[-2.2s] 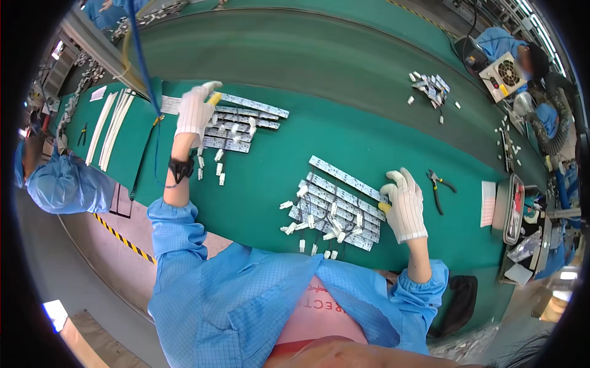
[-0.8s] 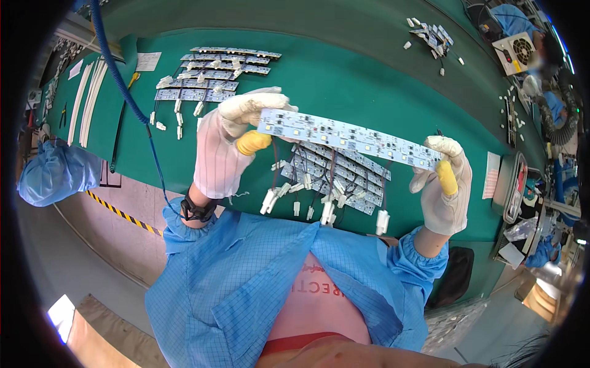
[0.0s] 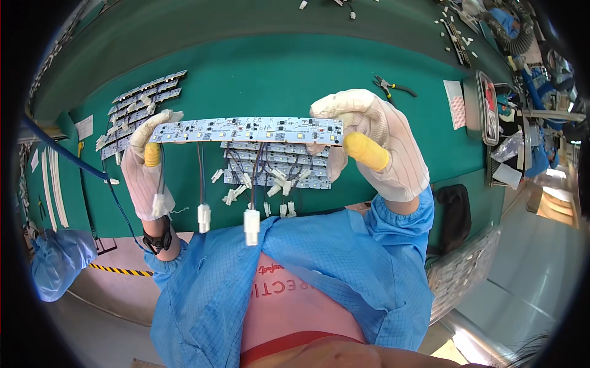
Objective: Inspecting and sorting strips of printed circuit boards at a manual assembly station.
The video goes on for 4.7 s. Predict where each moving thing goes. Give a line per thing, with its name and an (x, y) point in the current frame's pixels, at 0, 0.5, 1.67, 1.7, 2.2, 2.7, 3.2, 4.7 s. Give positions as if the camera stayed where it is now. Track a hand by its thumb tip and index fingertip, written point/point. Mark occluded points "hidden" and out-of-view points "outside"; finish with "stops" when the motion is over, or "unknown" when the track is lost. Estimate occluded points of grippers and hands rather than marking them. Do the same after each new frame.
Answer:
long LED circuit board strip with three connectors: (245, 130) (240, 127) (228, 121) (230, 118) (231, 119) (248, 122) (238, 122) hidden
batch of long circuit board strips: (138, 110) (138, 110) (138, 110) (138, 110) (138, 110) (138, 110) (138, 110) (109, 38)
left hand: (166, 131)/(164, 113) (156, 148)/(147, 115) (162, 147)/(160, 113) (163, 142)/(161, 111) (160, 129)/(157, 104) (169, 131)/(172, 113) (142, 137)/(168, 112) (111, 41)/(89, 48)
right hand: (356, 135)/(321, 110) (346, 129)/(328, 95) (337, 114)/(324, 90) (336, 113)/(324, 92) (329, 124)/(312, 95) (341, 118)/(323, 112) (358, 120)/(321, 112) (305, 124)/(300, 98)

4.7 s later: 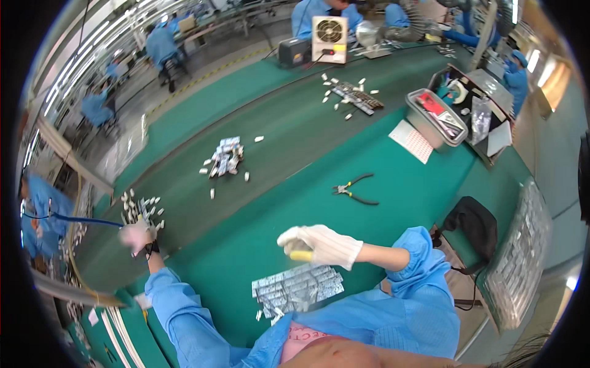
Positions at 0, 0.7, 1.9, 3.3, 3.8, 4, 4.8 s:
bundle of long circuit board strips with white plugs: (356, 98) (362, 98) (295, 272) (296, 277) stops
pile of small circuit boards: (226, 157) (226, 157) (228, 162) (274, 231) stops
small circuit board with red arrow sticker: hidden hidden hidden (293, 169) (287, 227) (291, 255) (280, 260)
left hand: (143, 218)/(125, 222) (223, 223)/(209, 201) (313, 294)/(315, 269) (272, 269)/(273, 259) (247, 257)/(259, 243) (293, 266)/(283, 243) (285, 275)/(269, 254)
right hand: (293, 256)/(283, 241) (369, 111)/(371, 99) (248, 173)/(225, 136) (304, 159)/(292, 146) (293, 230)/(288, 225) (299, 264)/(284, 251) (303, 272)/(285, 200)

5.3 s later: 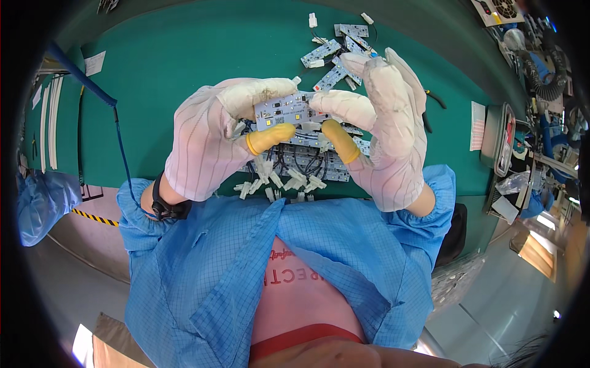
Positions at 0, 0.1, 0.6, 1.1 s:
small circuit board with red arrow sticker: (289, 109) (289, 110) (285, 123) (269, 123)
left hand: (288, 143)/(284, 88) (284, 141)/(281, 88) (275, 149)/(280, 99) (263, 151)/(255, 98)
right hand: (342, 117)/(359, 56) (341, 125)/(371, 54) (321, 122)/(364, 38) (326, 120)/(342, 58)

